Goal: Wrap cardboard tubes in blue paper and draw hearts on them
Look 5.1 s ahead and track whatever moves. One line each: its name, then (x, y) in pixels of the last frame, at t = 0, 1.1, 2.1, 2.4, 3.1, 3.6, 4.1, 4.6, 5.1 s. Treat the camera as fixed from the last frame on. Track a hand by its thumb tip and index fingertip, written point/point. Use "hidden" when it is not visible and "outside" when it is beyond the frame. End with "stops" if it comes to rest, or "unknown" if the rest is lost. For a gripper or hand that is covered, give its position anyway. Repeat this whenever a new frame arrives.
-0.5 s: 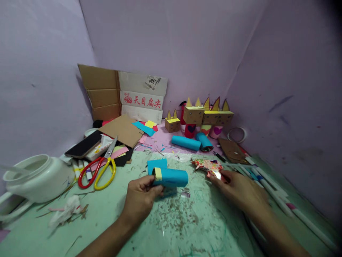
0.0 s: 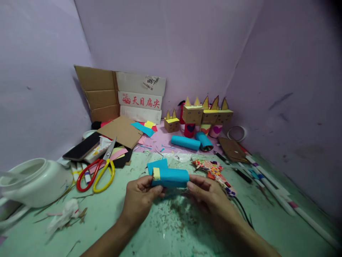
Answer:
cardboard tube wrapped in blue paper: (171, 178) (174, 183) (178, 185) (178, 186) (176, 186) (177, 192) (176, 201) (178, 198) (176, 198)
left hand: (166, 188)/(165, 184) (169, 187)/(165, 189) (170, 191)/(166, 201) (170, 192)/(164, 202) (169, 193)/(160, 203) (150, 171)/(152, 179) (160, 174)/(163, 172) (161, 164)/(160, 163) (169, 212)/(160, 198)
right hand: (183, 182)/(179, 181) (176, 193)/(174, 185) (173, 190)/(180, 194) (174, 190)/(180, 195) (173, 192)/(179, 194) (171, 197)/(179, 198) (171, 210)/(176, 211) (176, 201)/(179, 207) (177, 202)/(177, 204)

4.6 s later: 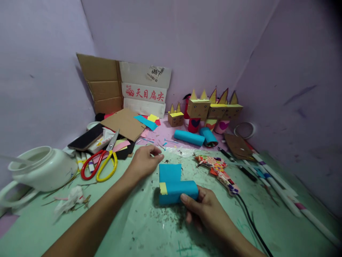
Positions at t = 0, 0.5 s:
left hand: (163, 158)/(162, 157) (169, 204)/(161, 190)

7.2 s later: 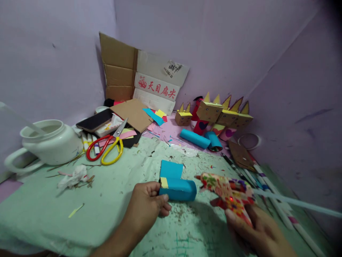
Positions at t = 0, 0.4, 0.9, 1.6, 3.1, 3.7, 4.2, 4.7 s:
floral patterned hot glue gun: (230, 193) (215, 171) (218, 175) stops
crumpled white tissue: (73, 177) (73, 177) (73, 177) (73, 177) (73, 177) (73, 177) (73, 177) (94, 161)
left hand: (169, 197)/(172, 197) (172, 196)/(172, 195) (174, 197)/(172, 194) (176, 192)/(172, 194) (172, 153)/(170, 154) (148, 119)/(147, 118) (85, 157)/(82, 159) (87, 159)/(85, 168)
right hand: (227, 200)/(219, 197) (216, 179)/(220, 184) (188, 194)/(197, 172) (180, 193)/(189, 174) (179, 197)/(187, 171) (179, 197)/(185, 172) (181, 194)/(186, 174) (180, 196)/(183, 172)

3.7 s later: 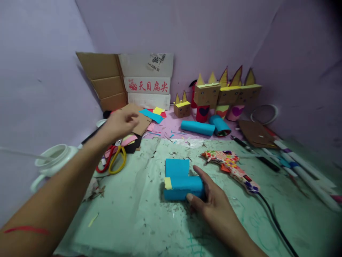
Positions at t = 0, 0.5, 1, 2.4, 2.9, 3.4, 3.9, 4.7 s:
crumpled white tissue: (93, 189) (93, 189) (100, 173) (130, 140) stops
left hand: (140, 122)/(141, 121) (91, 172)/(90, 174) (93, 174)/(94, 181) (168, 161)/(171, 162) (168, 165)/(169, 167) (167, 177)/(173, 185) (165, 183)/(173, 190) (172, 194)/(172, 169)
right hand: (187, 193)/(191, 166) (189, 190)/(193, 167) (188, 192)/(189, 166) (187, 193)/(191, 166) (187, 192)/(193, 163) (187, 192)/(190, 163) (187, 191)/(183, 179) (185, 192)/(185, 179)

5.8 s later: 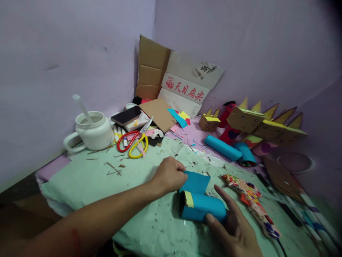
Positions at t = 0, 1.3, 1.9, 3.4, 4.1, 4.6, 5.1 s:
cardboard tube wrapped in blue paper: (203, 207) (202, 204) (202, 203) (200, 201) stops
left hand: (184, 178)/(186, 183) (192, 202)/(201, 195) (184, 203)/(198, 196) (188, 195)/(196, 196) (188, 195)/(195, 197) (187, 197)/(193, 196) (190, 197)/(192, 195)
right hand: (207, 205)/(213, 186) (204, 205)/(198, 189) (204, 206)/(199, 191) (207, 202)/(201, 196) (201, 202)/(205, 195) (201, 200)/(201, 194) (202, 201)/(199, 195)

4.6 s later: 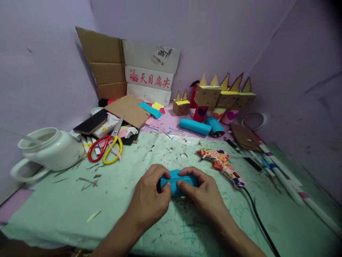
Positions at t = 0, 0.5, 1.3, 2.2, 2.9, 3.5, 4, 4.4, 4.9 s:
cardboard tube wrapped in blue paper: (177, 183) (178, 183) (177, 184) (178, 184) (179, 184) (174, 185) (168, 191) (167, 190) (185, 180)
left hand: (165, 184)/(170, 181) (169, 183)/(170, 180) (160, 170)/(156, 163) (166, 172)/(158, 166) (168, 179)/(157, 168) (198, 198)/(185, 174) (182, 204)/(170, 176) (181, 198)/(168, 177) (158, 170)/(147, 156)
right hand: (179, 182)/(179, 176) (179, 182)/(178, 177) (181, 183)/(179, 178) (180, 182)/(179, 178) (181, 182)/(181, 178) (184, 186)/(185, 181) (179, 189)/(179, 184) (174, 188)/(177, 182) (186, 181)/(188, 176)

